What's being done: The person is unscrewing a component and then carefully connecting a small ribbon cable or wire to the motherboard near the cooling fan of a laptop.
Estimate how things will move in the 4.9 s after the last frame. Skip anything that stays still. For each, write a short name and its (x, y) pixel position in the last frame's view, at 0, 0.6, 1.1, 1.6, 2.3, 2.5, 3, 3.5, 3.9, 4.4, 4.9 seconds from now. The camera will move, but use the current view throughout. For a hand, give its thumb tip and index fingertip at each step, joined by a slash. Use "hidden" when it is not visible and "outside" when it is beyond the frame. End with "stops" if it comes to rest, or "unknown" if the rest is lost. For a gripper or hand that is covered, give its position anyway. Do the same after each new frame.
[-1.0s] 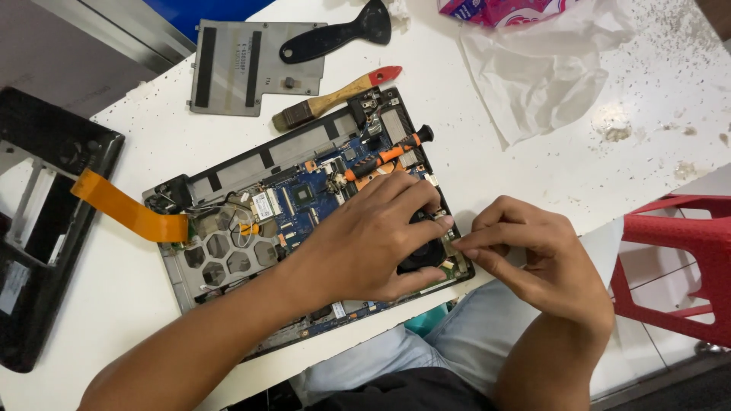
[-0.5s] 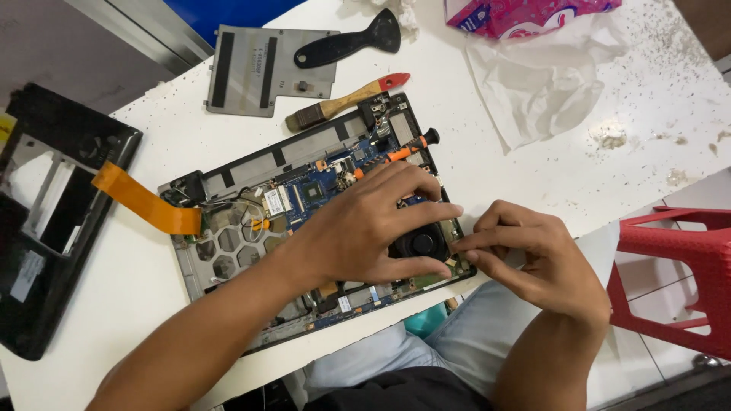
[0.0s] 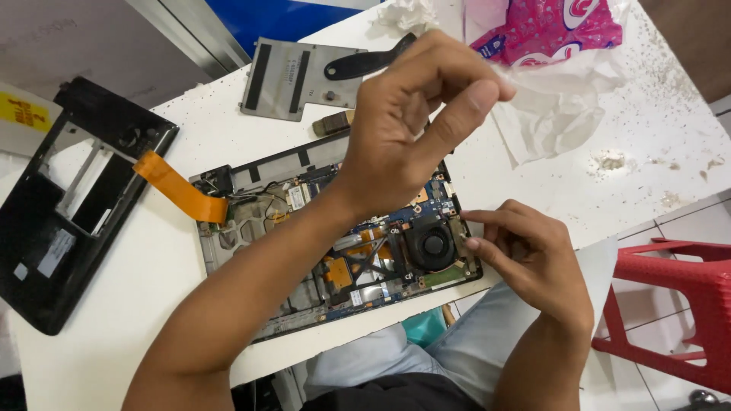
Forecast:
small fan cable with white connector: (455, 215) (444, 210) (443, 206) (444, 210) (446, 212) (447, 212) (447, 210) (450, 208) (451, 206) (449, 207) (445, 202)
left hand: (484, 96)/(501, 99) (400, 209)/(407, 207) (436, 229)/(435, 207) (435, 229)/(436, 207) (437, 222)/(433, 214) (434, 220)/(432, 215) (431, 217)/(434, 211) (440, 218)/(436, 204) (424, 212)/(430, 226) (422, 203)/(424, 225) (408, 208)/(428, 216)
right hand: (466, 246)/(461, 218) (461, 234)/(450, 208) (462, 233)/(451, 207) (465, 233)/(449, 212) (460, 232)/(453, 218) (461, 231)/(453, 219) (468, 224)/(453, 216) (461, 213)/(457, 207) (457, 214)/(452, 206) (459, 220)/(458, 216) (456, 210)/(460, 212)

